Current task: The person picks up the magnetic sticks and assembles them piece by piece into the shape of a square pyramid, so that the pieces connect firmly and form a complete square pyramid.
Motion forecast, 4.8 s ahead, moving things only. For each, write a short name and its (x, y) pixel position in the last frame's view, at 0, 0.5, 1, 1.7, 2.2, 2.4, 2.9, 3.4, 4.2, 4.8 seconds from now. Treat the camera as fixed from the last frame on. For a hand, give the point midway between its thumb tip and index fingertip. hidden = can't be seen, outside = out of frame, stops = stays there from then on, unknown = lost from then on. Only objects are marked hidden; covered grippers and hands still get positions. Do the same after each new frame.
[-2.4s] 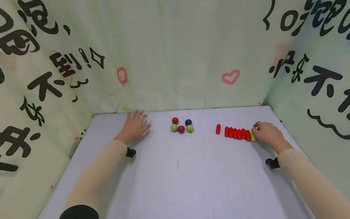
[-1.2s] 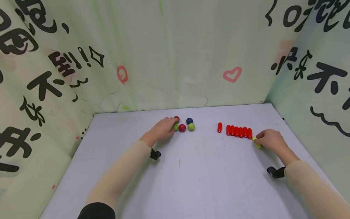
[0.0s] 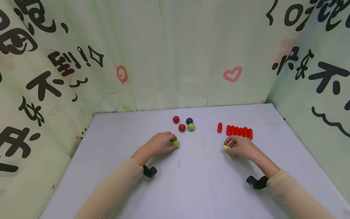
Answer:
lime green magnetic stick: (227, 148) (212, 151) (201, 155) (194, 159) (192, 160) (191, 160) (191, 159) (191, 158) (189, 158) (189, 156)
lime green ball: (176, 144) (178, 156) (180, 156) (182, 159) (182, 159) (182, 159) (180, 159) (180, 158) stops
lime green ball: (191, 127) (191, 127) (191, 127) (191, 127) (191, 127) (191, 127) (191, 127) (191, 127) (192, 130) (197, 140)
left hand: (180, 143) (182, 154) (186, 155) (189, 158) (189, 159) (189, 159) (187, 158) stops
right hand: (229, 149) (213, 151) (204, 154) (197, 159) (196, 159) (196, 157) (199, 145) (198, 131) (196, 131) (202, 140)

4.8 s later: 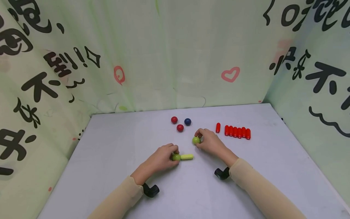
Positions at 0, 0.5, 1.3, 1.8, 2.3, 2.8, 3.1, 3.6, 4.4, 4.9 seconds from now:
lime green ball: (176, 158) (175, 156) (175, 156) (174, 155) (174, 153) (173, 150) (173, 149) (177, 146) stops
lime green ball: (196, 141) (198, 150) (197, 155) (195, 157) (193, 158) (193, 158) (191, 161) (186, 164) (183, 163) (183, 163)
red magnetic stick: (218, 128) (218, 128) (218, 128) (218, 128) (218, 128) (216, 128) (212, 131) (209, 137) (200, 153) (195, 160)
right hand: (200, 140) (203, 150) (201, 155) (205, 151) (215, 135) (219, 129) (217, 134) (213, 137) (204, 153) (198, 160)

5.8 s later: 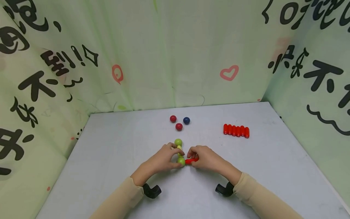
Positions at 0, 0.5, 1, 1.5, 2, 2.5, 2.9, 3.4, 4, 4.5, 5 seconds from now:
lime green magnetic stick: (180, 151) (179, 150) (179, 150) (180, 150) (180, 150) (178, 149) (178, 149) (178, 149) (177, 148) (178, 146) (177, 144)
lime green ball: (181, 162) (180, 161) (180, 161) (180, 161) (180, 161) (179, 160) (177, 159) (178, 159) (177, 158) (175, 155) hidden
red ball: (179, 127) (179, 127) (179, 127) (179, 127) (186, 130) (194, 137) (199, 149) (199, 158) (197, 158) stops
right hand: (195, 160) (195, 144) (191, 132) (184, 127) (187, 131) (196, 139) (201, 151) (199, 161) (197, 159) (203, 146) (224, 132)

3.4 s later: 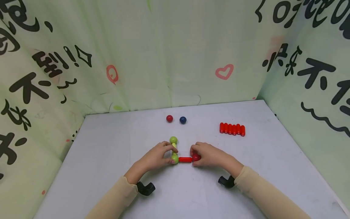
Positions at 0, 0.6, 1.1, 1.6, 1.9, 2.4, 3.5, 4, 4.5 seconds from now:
lime green magnetic stick: (174, 148) (174, 148) (174, 145) (173, 144) (174, 143) (177, 143) (178, 142) (181, 143) (181, 143)
lime green ball: (173, 141) (173, 140) (175, 137) (175, 138) (178, 135) (186, 139) (187, 140) (190, 142) (191, 142)
lime green ball: (174, 159) (174, 158) (172, 155) hidden hidden hidden (170, 145) (172, 144) (173, 144)
red magnetic stick: (185, 159) (184, 158) (182, 157) (183, 157) (181, 157) (175, 157) (172, 154) stops
red ball: (196, 158) (194, 157) (193, 158) (192, 158) (188, 159) (179, 165) (176, 164) stops
red magnetic stick: (221, 128) (221, 128) (221, 128) (219, 128) (217, 128) (215, 129) (201, 148) (191, 160) (185, 162)
left hand: (181, 157) (180, 156) (182, 154) (190, 156) (187, 158) (183, 161) (178, 151) stops
right hand: (196, 160) (194, 158) (199, 146) (221, 130) (220, 130) (218, 131) (205, 148) (196, 160) (190, 161)

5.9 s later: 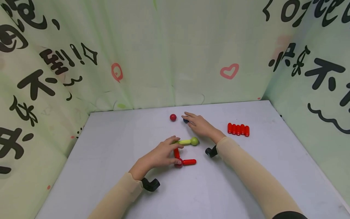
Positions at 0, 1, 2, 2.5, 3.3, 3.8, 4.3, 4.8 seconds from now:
lime green magnetic stick: (185, 142) (182, 142) (182, 142) (182, 142) (176, 148) (175, 160) stops
lime green ball: (195, 141) (192, 141) (191, 141) (192, 141) (183, 144) (179, 151) stops
lime green ball: hidden (173, 143) (174, 143) (174, 143) (168, 155) (169, 171) stops
red magnetic stick: (177, 153) (174, 154) (173, 151) (174, 152) (175, 165) (180, 175) stops
red ball: (178, 163) (175, 163) (175, 163) (176, 163) (181, 172) (191, 180) stops
red magnetic stick: (189, 162) (186, 160) (186, 161) (187, 161) (189, 165) (195, 168) stops
dark blue ball: (186, 120) (204, 138) (196, 158) (198, 157) (198, 158) (199, 158) (199, 158) (197, 154)
red magnetic stick: (230, 128) (230, 128) (230, 128) (230, 128) (225, 129) (222, 130) (192, 143) (188, 152)
right hand: (189, 120) (204, 140) (195, 160) (196, 159) (228, 132) (226, 128) (195, 143) (192, 152)

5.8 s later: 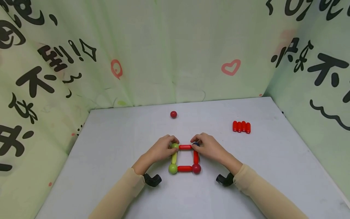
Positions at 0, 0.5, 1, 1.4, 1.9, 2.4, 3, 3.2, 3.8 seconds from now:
lime green magnetic stick: (174, 158) (174, 158) (174, 158) (174, 157) (172, 158) (179, 161) (185, 163) stops
lime green ball: (175, 147) (175, 147) (175, 147) (170, 149) (165, 151) (169, 158) (174, 162) stops
lime green ball: (173, 169) (173, 169) (173, 169) (173, 169) (179, 166) (189, 164) (196, 163) stops
red magnetic stick: (185, 168) (185, 169) (185, 169) (185, 168) (186, 158) (192, 153) (194, 152) stops
red ball: (196, 168) (196, 168) (196, 168) (196, 168) (193, 150) (193, 144) stops
red magnetic stick: (196, 158) (196, 157) (196, 157) (196, 157) (186, 143) (183, 142) stops
dark blue ball: (196, 145) (195, 146) (195, 146) (195, 146) (178, 137) (173, 139) (173, 142) stops
red magnetic stick: (185, 147) (185, 147) (185, 147) (187, 147) (173, 142) (171, 149) (174, 153) stops
red magnetic stick: (235, 126) (235, 126) hidden hidden hidden (227, 125) (200, 133) (196, 135) (194, 137)
left hand: (183, 146) (180, 130) (187, 139) (191, 145) (179, 139) (178, 141) (179, 143) stops
right hand: (196, 144) (199, 144) (226, 128) (234, 125) (232, 124) (230, 125) (204, 133) (200, 135) (197, 137)

